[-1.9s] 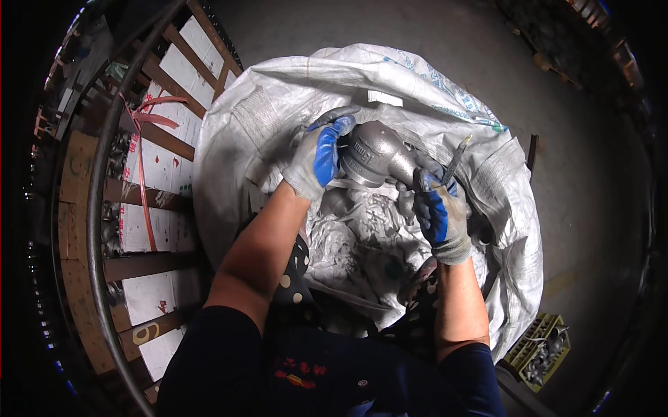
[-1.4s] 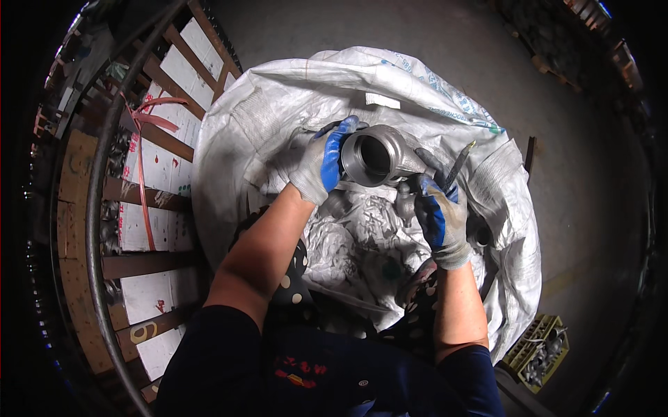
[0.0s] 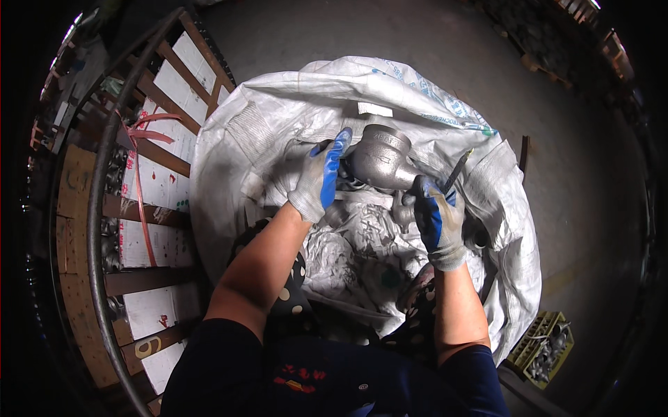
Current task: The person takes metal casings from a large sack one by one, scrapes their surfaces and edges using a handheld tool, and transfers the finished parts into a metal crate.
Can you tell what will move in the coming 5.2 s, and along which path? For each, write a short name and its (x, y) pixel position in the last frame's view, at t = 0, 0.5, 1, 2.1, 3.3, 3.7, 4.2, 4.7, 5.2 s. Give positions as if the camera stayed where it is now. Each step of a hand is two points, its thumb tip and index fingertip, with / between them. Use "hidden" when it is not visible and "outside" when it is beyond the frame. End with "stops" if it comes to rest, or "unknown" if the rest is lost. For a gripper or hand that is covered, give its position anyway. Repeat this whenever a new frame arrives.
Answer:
grey metal casing: (381, 160) (392, 165) (369, 202) (377, 173) (382, 178) (224, 124) (89, 188) hidden hidden
grey metal casing: (336, 215) (336, 215) (336, 215) (336, 215) (336, 215) (336, 215) (336, 215) (336, 215) (319, 210)
flat metal scraper tool: (456, 173) (461, 183) (414, 167) hidden (421, 175) (439, 177) (428, 181) (430, 181) (434, 198)
left hand: (345, 140)/(352, 139) (346, 146)/(350, 135) (377, 162)/(384, 144) (350, 188)/(356, 168) (352, 181)/(363, 174) (187, 130)/(205, 103) (75, 188)/(74, 192) (252, 141)/(258, 130) (349, 215)/(336, 203)
right hand: (426, 180)/(418, 177) (430, 186)/(429, 179) (404, 201)/(409, 197) (410, 174)/(391, 185) (385, 217)/(412, 156) (423, 197)/(421, 181) (417, 197)/(409, 181) (427, 200)/(416, 199) (428, 223)/(423, 209)

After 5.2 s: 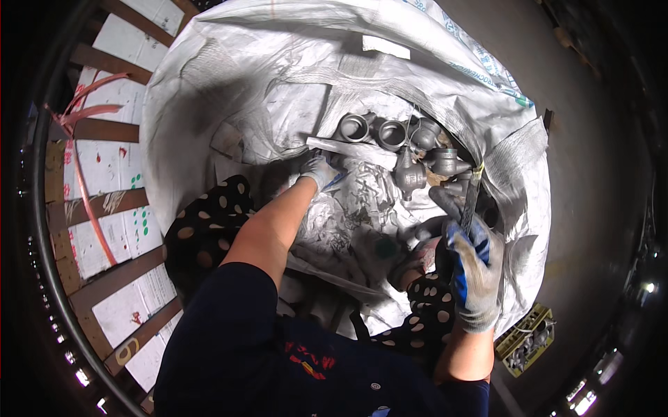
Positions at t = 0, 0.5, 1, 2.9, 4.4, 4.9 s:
grey metal casing: (314, 161) (318, 174) (388, 155) (385, 133) (252, 91) (236, 71)
flat metal scraper tool: (472, 198) (471, 186) (498, 176) (501, 183) hidden (65, 209)
left hand: (349, 170)/(334, 154) (343, 192)/(339, 176) (334, 123)/(349, 111) (348, 65)/(371, 67) (210, 64)/(249, 45) (213, 91)/(247, 69)
right hand: (458, 233)/(453, 208) (455, 218)/(447, 192) (468, 197)/(464, 174) (431, 189)/(432, 156) unknown

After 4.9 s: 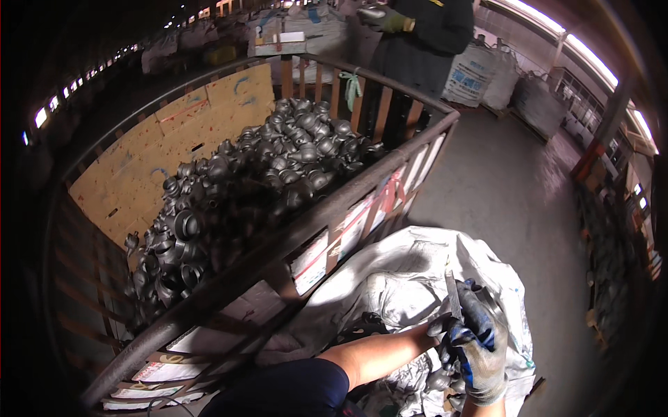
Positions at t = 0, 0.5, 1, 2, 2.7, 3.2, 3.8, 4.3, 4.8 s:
grey metal casing: (478, 297) (478, 312) (473, 319) (485, 335) (481, 348) (479, 349) (485, 342) (487, 345) (489, 337)
flat metal scraper tool: (453, 292) (488, 304) (505, 367) (502, 368) (508, 372) (508, 371) (504, 372) (505, 369) (506, 366)
left hand: (454, 287)/(469, 292) (465, 299)/(476, 307) (473, 287)/(483, 293) (483, 315)/(490, 307) (486, 327)/(500, 307) (484, 330)/(502, 310) (485, 323)/(498, 312) (491, 326)/(501, 316) (490, 319)/(501, 306)
right hand: (458, 330)/(465, 296) (482, 347)/(491, 311) (476, 372)/(485, 361) (479, 365)/(487, 354) (485, 373)/(496, 358) (479, 373)/(496, 359) (483, 371)/(490, 360) (477, 382)/(477, 378) (489, 367)/(483, 373)

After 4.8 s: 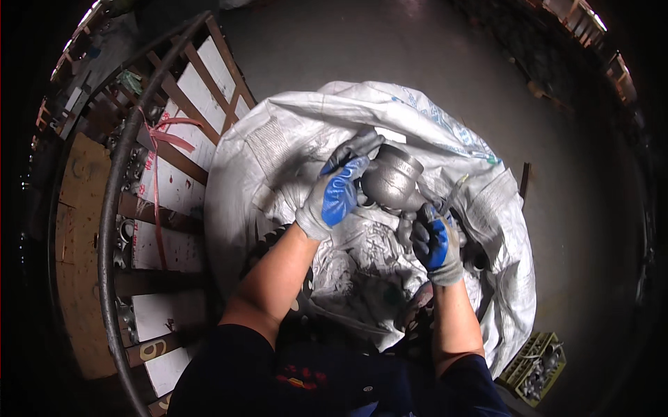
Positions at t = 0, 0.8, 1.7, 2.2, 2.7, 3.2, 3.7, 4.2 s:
grey metal casing: (392, 179) (400, 191) (407, 193) (397, 197) (404, 196) (396, 192) (404, 205) (226, 152)
flat metal scraper tool: (451, 197) (451, 201) (457, 203) (466, 204) (464, 211) (456, 213) (465, 211) (449, 201)
left hand: (365, 162)/(374, 137) (375, 174)/(385, 150) (382, 181)/(387, 161) (374, 178)/(379, 180) (377, 179)/(384, 164) (369, 172)/(377, 165) (370, 203)/(375, 183) (173, 138)/(185, 113)
right hand: (429, 210)/(427, 221) (443, 206)/(425, 228) (447, 209)/(436, 214) (443, 215)/(435, 214) (447, 212)/(441, 218) (426, 230)/(429, 210) (441, 226)/(434, 216) (437, 220)/(424, 211)

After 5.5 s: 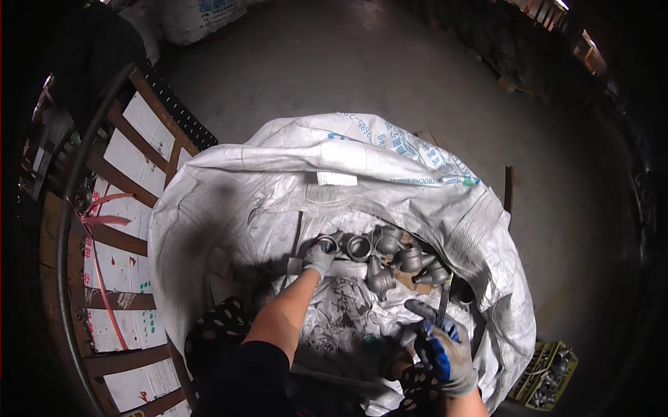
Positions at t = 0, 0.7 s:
grey metal casing: (326, 246) (325, 232)
flat metal scraper tool: (444, 300) (413, 278)
left hand: (337, 252)/(322, 246) (314, 230)/(313, 226)
right hand: (427, 324)/(413, 308) (402, 306)/(391, 293)

